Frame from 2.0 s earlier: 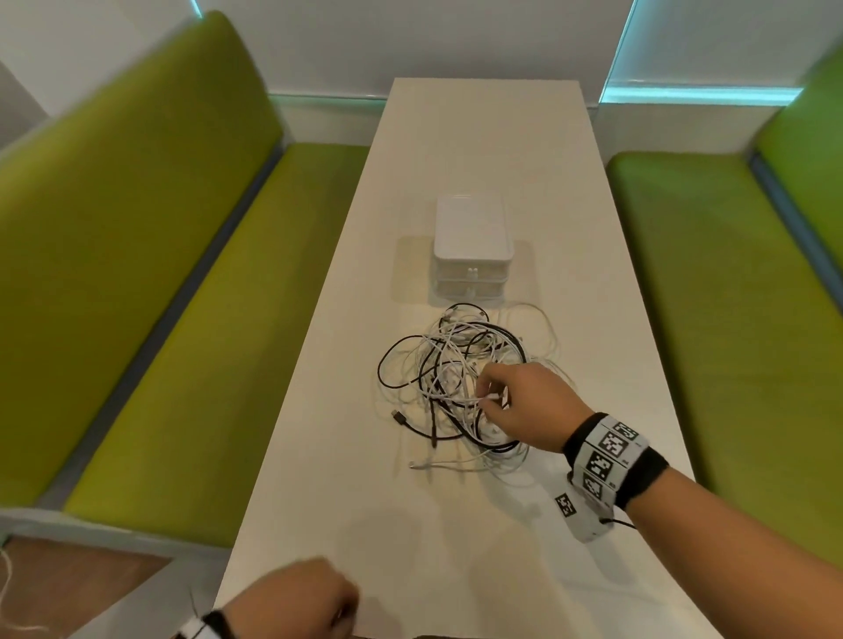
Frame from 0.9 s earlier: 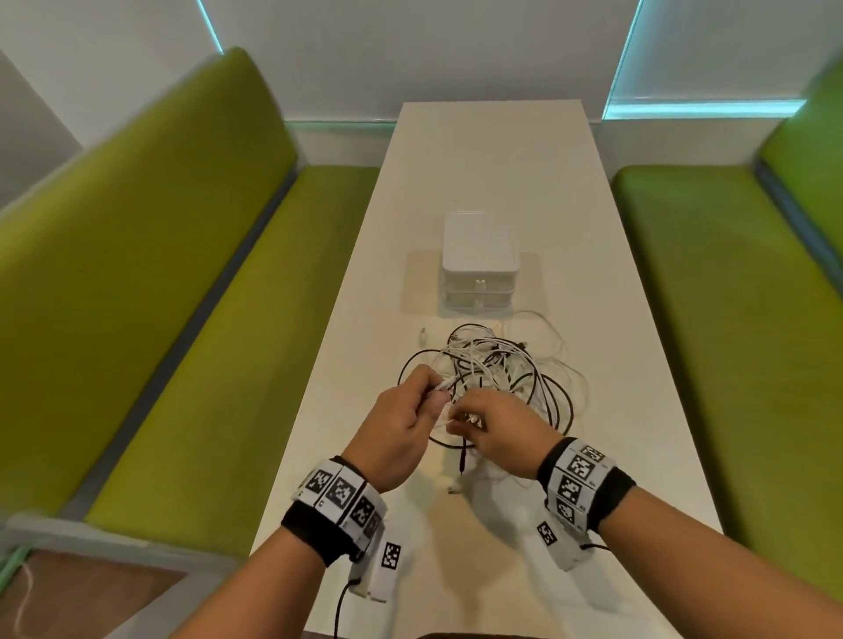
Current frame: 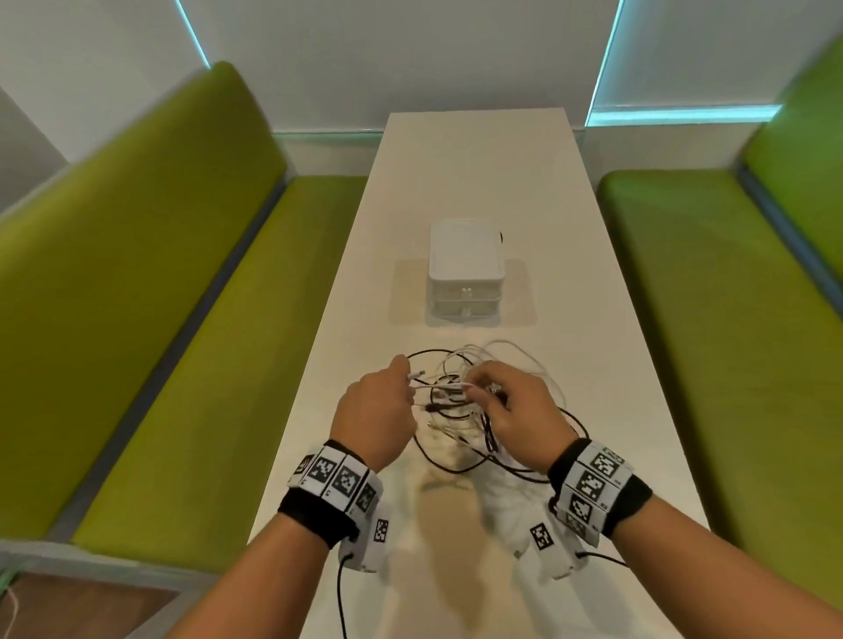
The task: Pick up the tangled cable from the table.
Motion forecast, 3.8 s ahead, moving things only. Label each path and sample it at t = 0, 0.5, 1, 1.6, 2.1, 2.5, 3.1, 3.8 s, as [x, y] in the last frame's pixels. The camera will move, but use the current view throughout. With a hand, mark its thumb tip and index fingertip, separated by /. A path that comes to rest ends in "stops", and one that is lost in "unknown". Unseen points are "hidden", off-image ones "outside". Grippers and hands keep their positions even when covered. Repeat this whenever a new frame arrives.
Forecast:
tangled bundle of black and white cables: [472, 406] [480, 414] [477, 416] [477, 402] [487, 399] [476, 403] [476, 398] [459, 421]
left hand: [403, 386]/[405, 384] [410, 416]/[429, 388] [444, 391]/[425, 401] [405, 415]/[421, 425] [440, 413]/[440, 415] [372, 415]/[384, 410] [448, 417]/[440, 408] [383, 410]/[387, 394]
right hand: [469, 389]/[465, 392] [467, 403]/[467, 409] [471, 427]/[470, 419] [456, 436]/[457, 431] [450, 433]/[448, 419] [465, 412]/[465, 412] [456, 412]/[461, 418] [461, 398]/[473, 414]

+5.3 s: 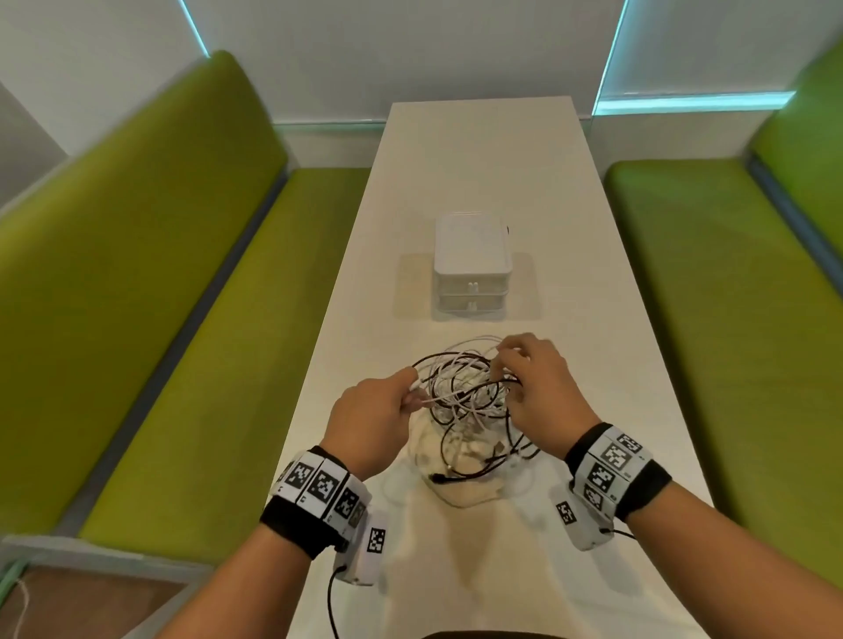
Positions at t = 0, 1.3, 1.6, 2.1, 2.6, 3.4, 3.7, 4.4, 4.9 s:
tangled bundle of black and white cables: [470, 411] [472, 429] [486, 429] [474, 414] [471, 411] [468, 443] [490, 426] [484, 431] [473, 426]
left hand: [414, 394]/[408, 399] [422, 399]/[414, 404] [467, 405]/[445, 404] [405, 389]/[402, 391] [421, 399]/[416, 403] [419, 381]/[412, 390] [405, 393]/[399, 386] [424, 385]/[404, 387] [367, 397]/[386, 388]
right hand: [520, 395]/[492, 380] [490, 393]/[501, 395] [493, 363]/[502, 370] [512, 377]/[522, 364] [487, 409]/[486, 391] [453, 416]/[469, 432] [469, 392]/[480, 398] [510, 409]/[482, 403] [476, 393]/[477, 397]

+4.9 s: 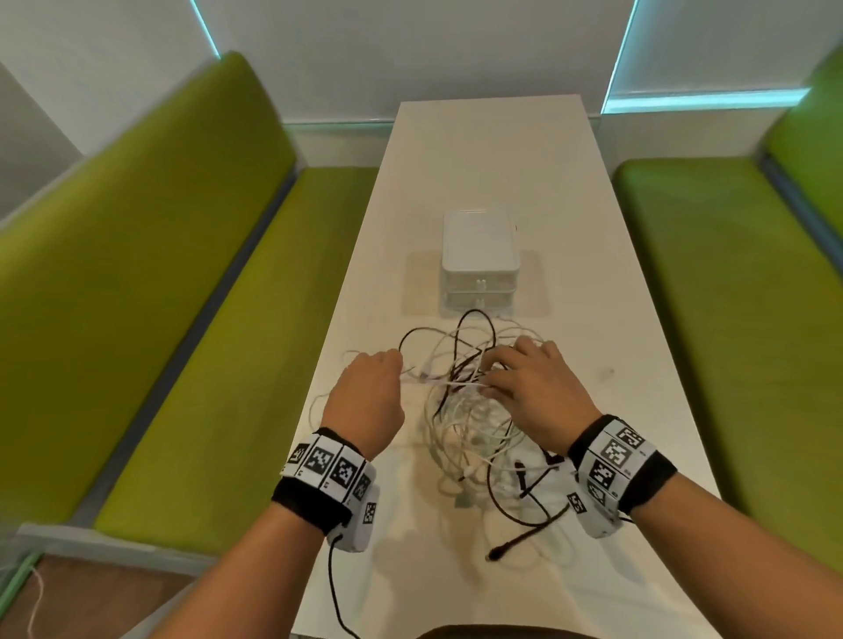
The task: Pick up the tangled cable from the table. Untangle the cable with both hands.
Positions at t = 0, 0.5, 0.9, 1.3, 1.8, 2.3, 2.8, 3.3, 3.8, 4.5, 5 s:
tangled bundle of black and white cables: [481, 422] [480, 434] [485, 422] [485, 419] [487, 397] [482, 422] [469, 388] [494, 412] [506, 416] [504, 416] [494, 410]
thin white cable: hidden hidden hidden hidden hidden hidden hidden [263, 350] [308, 377] [325, 439] [318, 443]
left hand: [376, 391]/[395, 382] [457, 396]/[454, 398] [439, 395]/[447, 397] [456, 385]/[435, 393] [431, 389]/[431, 392] [428, 392]/[432, 398] [405, 383]/[395, 392] [267, 403]/[264, 402] [309, 395]/[305, 390] [431, 429]/[439, 423] [431, 435]/[433, 430]
right hand: [484, 389]/[485, 392] [480, 420]/[490, 390] [510, 377]/[518, 372] [520, 384]/[501, 371] [525, 350]/[521, 349] [516, 372]/[508, 345] [494, 401]/[475, 384] [562, 401]/[535, 393] [613, 410]/[593, 421] [588, 436]/[565, 431] [562, 420]/[559, 420]

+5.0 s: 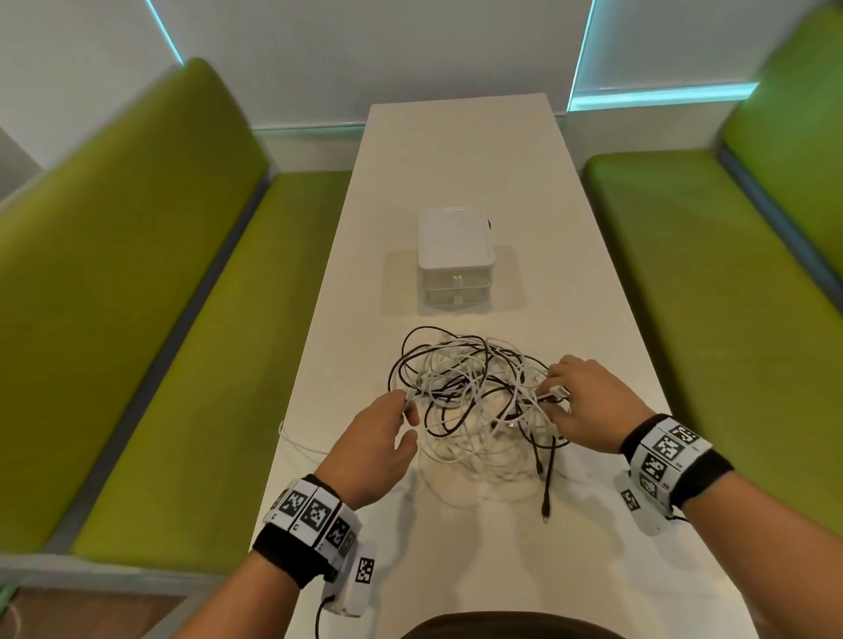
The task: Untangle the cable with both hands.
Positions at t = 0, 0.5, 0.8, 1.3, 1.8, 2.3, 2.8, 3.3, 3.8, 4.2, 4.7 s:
tangled bundle of black and white cables: [474, 402] [456, 395] [467, 394] [452, 412] [454, 417] [453, 415] [459, 416] [462, 421] [468, 433] [472, 435] [472, 443]
thin white cable: [300, 445] [308, 444] [311, 441] [305, 443] [306, 439] [300, 440] [298, 433] [305, 425] [297, 420] [310, 419] [303, 426]
left hand: [413, 430]/[416, 424] [479, 431]/[464, 401] [461, 448]/[460, 432] [436, 375]/[459, 384] [448, 378]/[477, 382] [420, 350]/[435, 372] [452, 384]/[439, 369] [460, 403]/[439, 393] [406, 384]/[399, 366] [465, 383]/[433, 382] [455, 412]/[443, 392]
right hand: [541, 407]/[538, 407] [466, 432]/[459, 430] [503, 359]/[503, 353] [458, 392]/[463, 373] [457, 399]/[474, 386] [453, 417]/[482, 433] [471, 411]/[456, 397] [475, 385]/[477, 386] [488, 381]/[491, 395] [465, 384]/[487, 403] [461, 390]/[470, 399]

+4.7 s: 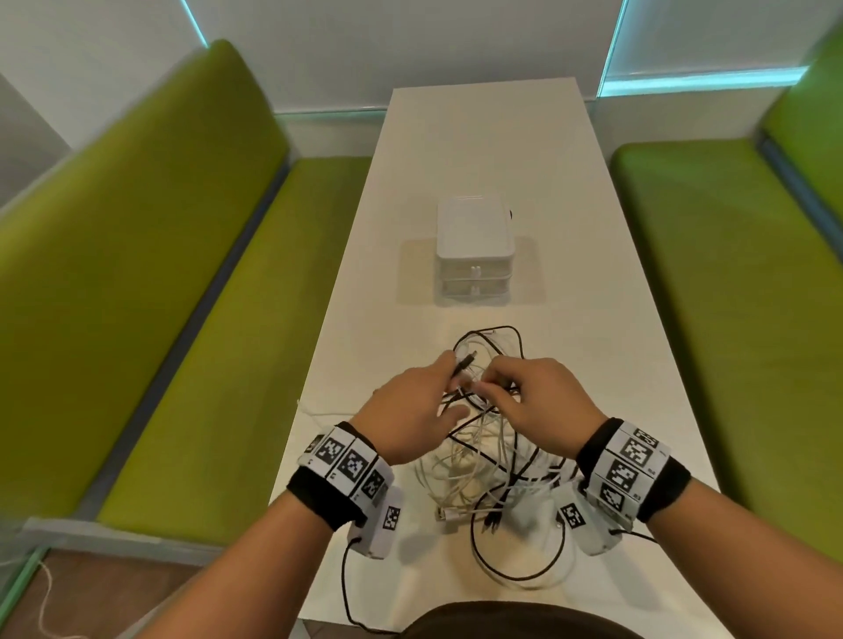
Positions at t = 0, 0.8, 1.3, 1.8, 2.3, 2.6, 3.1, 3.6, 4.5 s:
tangled bundle of black and white cables: [485, 437] [489, 430] [479, 419] [481, 412] [480, 418] [482, 420] [489, 417] [491, 410] [499, 419]
short black cable: hidden hidden hidden [464, 357] [449, 393] [440, 415] [424, 453] [430, 431] [349, 407]
left hand: [469, 405]/[457, 384] [478, 394]/[465, 383] [413, 372]/[415, 366] [455, 341]/[431, 348] [469, 369]/[454, 363] [474, 367]/[455, 368] [459, 375]/[450, 370] [434, 354]/[414, 362] [375, 489]/[349, 443]
right hand: [475, 383]/[484, 392] [486, 377]/[478, 379] [492, 373]/[484, 365] [479, 399]/[494, 407] [462, 387]/[474, 375] [477, 365]/[498, 389] [479, 368]/[471, 367] [480, 372]/[520, 394] [501, 438]/[508, 414]

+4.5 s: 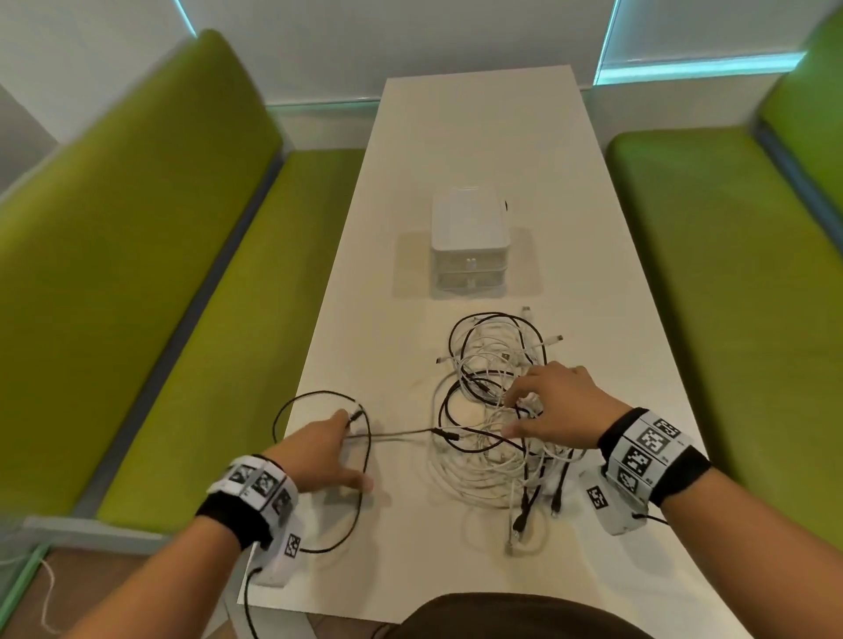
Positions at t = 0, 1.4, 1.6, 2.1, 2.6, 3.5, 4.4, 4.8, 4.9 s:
tangled bundle of black and white cables: [495, 411] [492, 421] [487, 419] [486, 432] [478, 418] [485, 419] [502, 411] stops
thin white cable: hidden [257, 421] [333, 429] hidden hidden hidden hidden hidden hidden
short black cable: [345, 402] [214, 447] [361, 338] [298, 414] [300, 409] [298, 406] [311, 383] [403, 303] [399, 349]
left hand: [372, 483]/[346, 437] [212, 372]/[212, 368] [361, 350]/[356, 359] [466, 371]/[476, 373] [422, 325]/[435, 335] [447, 347]/[416, 301] [471, 363]/[452, 330] [398, 326]/[396, 335] [388, 365]/[388, 369]
right hand: [498, 431]/[505, 407] [491, 348]/[481, 347] [476, 363]/[469, 354] [480, 354]/[474, 344] [472, 397]/[468, 390] [460, 374]/[437, 347] [465, 347]/[464, 351] [486, 360]/[502, 363] [471, 354]/[475, 353]

